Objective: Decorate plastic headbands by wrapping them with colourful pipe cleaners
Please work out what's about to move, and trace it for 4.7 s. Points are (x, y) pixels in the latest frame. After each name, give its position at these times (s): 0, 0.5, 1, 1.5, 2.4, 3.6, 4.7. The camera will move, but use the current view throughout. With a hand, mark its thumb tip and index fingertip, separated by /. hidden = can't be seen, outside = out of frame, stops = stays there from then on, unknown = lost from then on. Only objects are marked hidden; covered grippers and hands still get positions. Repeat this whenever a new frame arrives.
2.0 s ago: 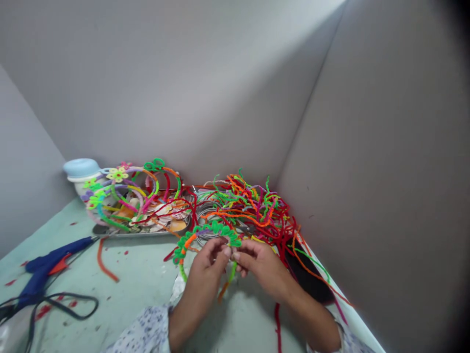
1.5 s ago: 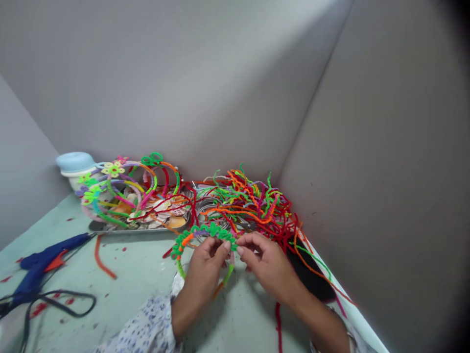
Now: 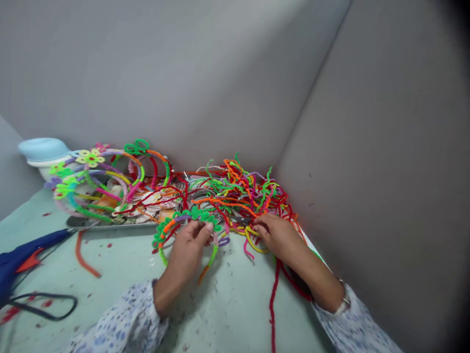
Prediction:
multicoloured headband with green loops: (188, 226) (186, 226) (189, 230) (191, 232) (196, 227) (201, 221) (207, 228)
yellow-handled scissors: (253, 235) (248, 233) (263, 235) (278, 217) (274, 228) (254, 243) (250, 240)
left hand: (215, 223)/(214, 235) (216, 223)/(213, 235) (216, 227)/(215, 238) (219, 232)/(218, 245) (217, 230)/(220, 232) (216, 227)/(222, 214) (229, 239)/(236, 227)
right hand: (257, 228)/(253, 229) (257, 235)/(248, 215) (261, 237)/(253, 218) (269, 217)/(264, 214) (270, 224)/(265, 245) (246, 246)/(245, 222) (242, 240)/(241, 219)

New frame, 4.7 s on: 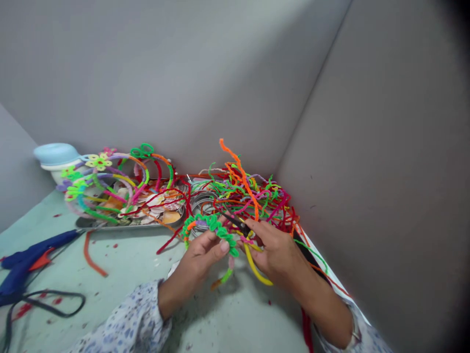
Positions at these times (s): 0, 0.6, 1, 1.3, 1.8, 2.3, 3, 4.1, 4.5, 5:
multicoloured headband with green loops: (209, 230) (207, 229) (206, 228) (205, 227) (203, 225) (188, 217) (172, 213) (206, 232) (202, 231) (196, 233)
small purple pipe cleaner loop: (227, 244) (227, 244) (227, 244) (227, 244) (227, 244) (227, 244) hidden (241, 260) (251, 283) (251, 283)
left hand: (230, 241)/(237, 230) (228, 239)/(232, 239) (228, 238)/(229, 240) (227, 235)/(230, 237) (222, 229)/(228, 223) (215, 219)/(211, 226) (204, 213)/(202, 220) (234, 240)/(231, 250) (229, 235)/(225, 242) (224, 235)/(222, 243)
right hand: (243, 243)/(242, 222) (244, 242)/(240, 226) (241, 246)/(242, 227) (243, 245)/(244, 225) (252, 241)/(247, 223) (241, 247)/(236, 244) (224, 246)/(220, 247) (236, 231)/(238, 235) (240, 233)/(240, 236) (235, 245)/(229, 245)

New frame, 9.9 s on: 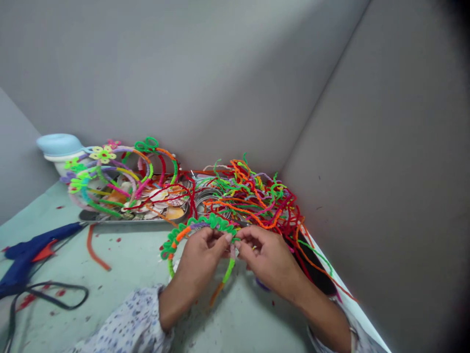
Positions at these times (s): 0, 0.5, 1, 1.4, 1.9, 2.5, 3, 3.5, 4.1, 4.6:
multicoloured headband with green loops: (201, 230) (209, 234) (218, 244) (235, 233) (232, 240) stops
left hand: (232, 233)/(229, 241) (239, 245)/(238, 251) (248, 271)/(252, 276) (227, 230)/(228, 215) (230, 240)/(232, 240) (232, 246)/(241, 235) (232, 246)/(239, 240) (232, 249)/(240, 240) (231, 244)/(238, 237) (233, 243)/(238, 235)
right hand: (239, 244)/(233, 241) (242, 234)/(235, 228) (241, 247)/(238, 246) (255, 238)/(252, 238) (248, 245)/(242, 241) (244, 246)/(238, 238) (243, 242)/(241, 240) (242, 242)/(240, 242) (244, 241)/(237, 238) (245, 243)/(239, 234)

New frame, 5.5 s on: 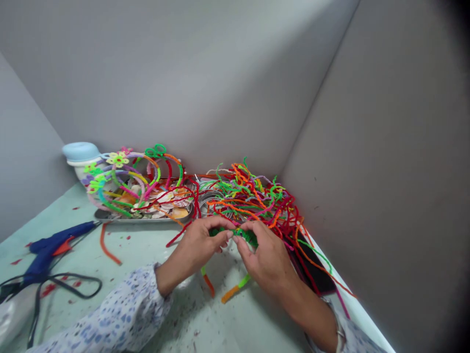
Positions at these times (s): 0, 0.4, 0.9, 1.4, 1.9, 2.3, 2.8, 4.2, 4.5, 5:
multicoloured headband with green loops: (232, 236) (232, 236) (232, 237) (232, 236) (231, 236) (231, 236) (231, 236) (229, 230) (229, 230) (228, 224)
left hand: (234, 233)/(237, 232) (234, 232)/(237, 231) (233, 233)/(236, 232) (235, 234)/(236, 230) (231, 234)/(231, 235) (230, 235)/(230, 236) (232, 235)/(233, 235) (230, 225)/(233, 224) (228, 225)/(230, 228) (213, 201)/(218, 198)
right hand: (240, 237)/(239, 229) (241, 237)/(238, 230) (241, 236)/(236, 233) (242, 237)/(236, 228) (242, 238)/(235, 234) (239, 238)/(231, 235) (242, 239)/(235, 233) (243, 241)/(244, 247) (242, 239)/(243, 245) (246, 234)/(247, 241)

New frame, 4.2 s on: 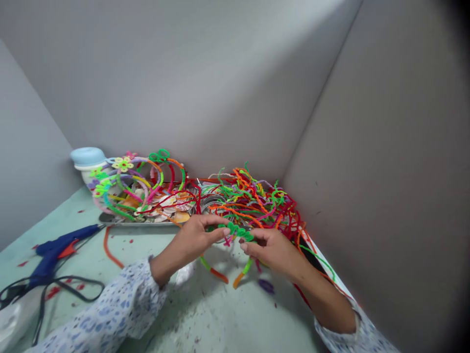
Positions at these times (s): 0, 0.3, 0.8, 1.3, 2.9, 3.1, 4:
multicoloured headband with green loops: (230, 234) (230, 234) (229, 229) (243, 203) hidden (134, 166) (132, 170)
yellow-handled scissors: hidden hidden (254, 247) (254, 247) (254, 247) (249, 239) (247, 241)
left hand: (231, 230)/(234, 229) (228, 229)/(231, 233) (214, 206)/(219, 203) (214, 218)/(214, 216) unknown
right hand: (243, 246)/(245, 252) (242, 244)/(244, 251) (247, 239)/(248, 246) (260, 215)/(257, 217) (246, 236)/(238, 232) (251, 231)/(244, 226) (253, 244)/(248, 241)

